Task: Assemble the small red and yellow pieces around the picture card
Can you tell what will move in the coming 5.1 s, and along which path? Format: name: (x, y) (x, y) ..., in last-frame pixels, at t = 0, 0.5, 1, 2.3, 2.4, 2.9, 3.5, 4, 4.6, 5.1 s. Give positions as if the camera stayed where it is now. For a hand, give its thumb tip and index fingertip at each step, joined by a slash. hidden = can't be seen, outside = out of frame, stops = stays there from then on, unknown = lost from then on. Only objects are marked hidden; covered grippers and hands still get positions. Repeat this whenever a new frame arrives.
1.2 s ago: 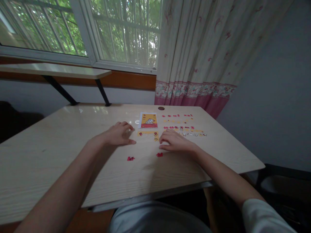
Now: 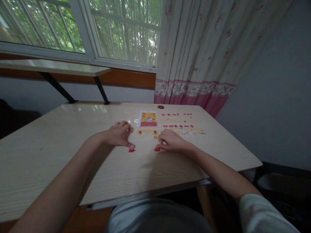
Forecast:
yellow puzzle piece with red spot: (191, 117) (191, 117) (191, 117) (191, 117) (191, 117) (191, 118) (189, 117) (158, 125) (150, 134) (149, 132)
left hand: (133, 147)/(130, 133) (132, 129)/(135, 127) (132, 130)/(138, 128) (133, 131)/(138, 130) (133, 131)/(138, 130) (133, 131)/(138, 130) (133, 130)/(139, 129) (144, 133)/(146, 134) (149, 133)/(148, 137) (148, 132)/(148, 135)
right hand: (156, 148)/(162, 145) (183, 120)/(183, 122) (178, 120)/(176, 118) (193, 119)/(192, 116) (192, 119)/(191, 117) (191, 120)/(191, 120) (190, 118)/(189, 117) (159, 128)/(159, 127) (150, 136)/(151, 133) (151, 134)/(151, 130)

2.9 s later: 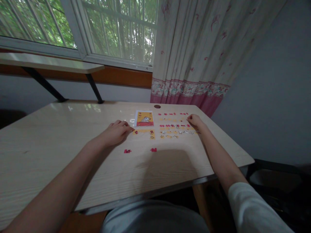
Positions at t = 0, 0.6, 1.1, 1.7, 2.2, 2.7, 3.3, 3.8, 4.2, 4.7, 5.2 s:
yellow puzzle piece with red spot: (188, 118) (185, 117) (155, 126) (146, 134) (146, 133) (146, 133) (136, 136) stops
left hand: (129, 131)/(134, 131) (129, 131)/(135, 130) (141, 133)/(143, 134) (146, 134)/(145, 138) (144, 132)/(144, 135) (145, 133)/(145, 136) (129, 130)/(133, 130) (130, 132)/(135, 131) stops
right hand: (187, 119)/(188, 120) (187, 117)/(186, 117) (156, 129)/(156, 127) (147, 137)/(148, 133) (148, 134)/(148, 130) (149, 134)/(148, 131) (139, 135)/(140, 133) (136, 136)/(137, 134) (136, 137)/(136, 134) (136, 138)/(135, 136) (138, 135)/(136, 136)

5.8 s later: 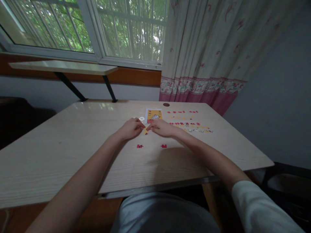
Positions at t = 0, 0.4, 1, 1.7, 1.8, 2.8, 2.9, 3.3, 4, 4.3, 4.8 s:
yellow puzzle piece with red spot: (173, 117) (173, 117) (173, 117) (174, 117) (174, 117) (151, 126) (151, 126) (148, 135) stops
left hand: (142, 128)/(145, 128) (145, 128)/(144, 128) (147, 129)/(145, 128) (147, 129)/(144, 127) (147, 129)/(144, 127) (150, 125)/(149, 128) (150, 125)/(149, 129) (142, 127)/(144, 127) (145, 133)/(145, 128) stops
right hand: (152, 128)/(148, 130) (175, 114)/(173, 114) (176, 118)/(176, 117) (176, 119)/(175, 117) (176, 119)/(175, 117) (154, 125)/(152, 124) (154, 125)/(152, 125) (150, 134)/(150, 134) stops

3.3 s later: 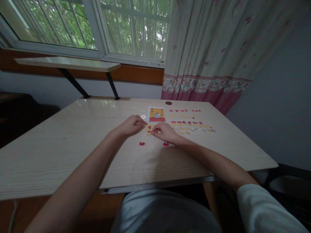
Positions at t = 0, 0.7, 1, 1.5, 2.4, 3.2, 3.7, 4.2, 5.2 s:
yellow puzzle piece with red tab: (193, 118) (193, 118) (193, 118) (193, 118) (193, 118) (195, 117) (192, 115) (185, 115) (193, 117)
left hand: (144, 125)/(146, 125) (147, 131)/(147, 126) (147, 131)/(148, 126) (147, 131)/(148, 127) (148, 131)/(148, 127) (146, 125)/(146, 125) stops
right hand: (152, 132)/(152, 132) (152, 133)/(151, 133) (151, 133)/(150, 133) (152, 134)/(150, 133) (195, 115)/(196, 116) (196, 116)/(195, 115) (193, 113)/(191, 111) (186, 113)/(186, 113) (193, 115)/(192, 115)

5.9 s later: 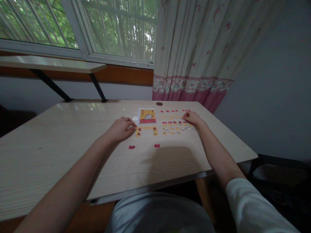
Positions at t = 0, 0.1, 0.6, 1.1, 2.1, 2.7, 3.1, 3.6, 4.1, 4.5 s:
yellow puzzle piece with red tab: (183, 118) (183, 118) (183, 117) (179, 115) (150, 132) (150, 130) (150, 130) (150, 130) (154, 126) (161, 120)
left hand: (135, 128)/(136, 128) (135, 128)/(136, 128) (135, 128)/(136, 128) (136, 128)/(137, 128) (148, 133)/(147, 136) (148, 129)/(147, 132) (148, 129)/(147, 132) (147, 130)/(147, 132) (135, 127)/(137, 127) (135, 128)/(137, 127)
right hand: (183, 118)/(184, 118) (183, 119)/(184, 118) (183, 118)/(182, 118) (179, 115)/(177, 113) (149, 135)/(150, 131) (151, 133)/(151, 128) (151, 133)/(152, 128) (151, 134)/(151, 129) (155, 128)/(155, 125) (162, 122)/(162, 119)

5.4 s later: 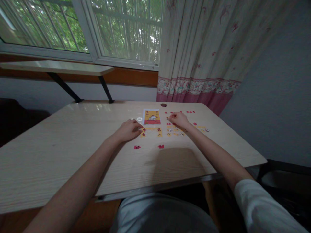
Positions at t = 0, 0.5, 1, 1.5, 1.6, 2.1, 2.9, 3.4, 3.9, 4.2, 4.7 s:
yellow puzzle piece with red tab: (168, 118) (174, 116) (188, 116) (192, 119) (192, 119) (191, 118) (185, 116) (181, 117) (176, 120) (174, 122) (161, 141)
right hand: (169, 118)/(170, 118) (174, 115)/(175, 115) (190, 116)/(191, 116) (192, 119)/(192, 118) (192, 120)/(192, 118) (191, 119)/(191, 118) (186, 117)/(185, 115) (182, 118)/(182, 116) (176, 122)/(178, 120) (174, 124)/(175, 122) (163, 144)/(162, 141)

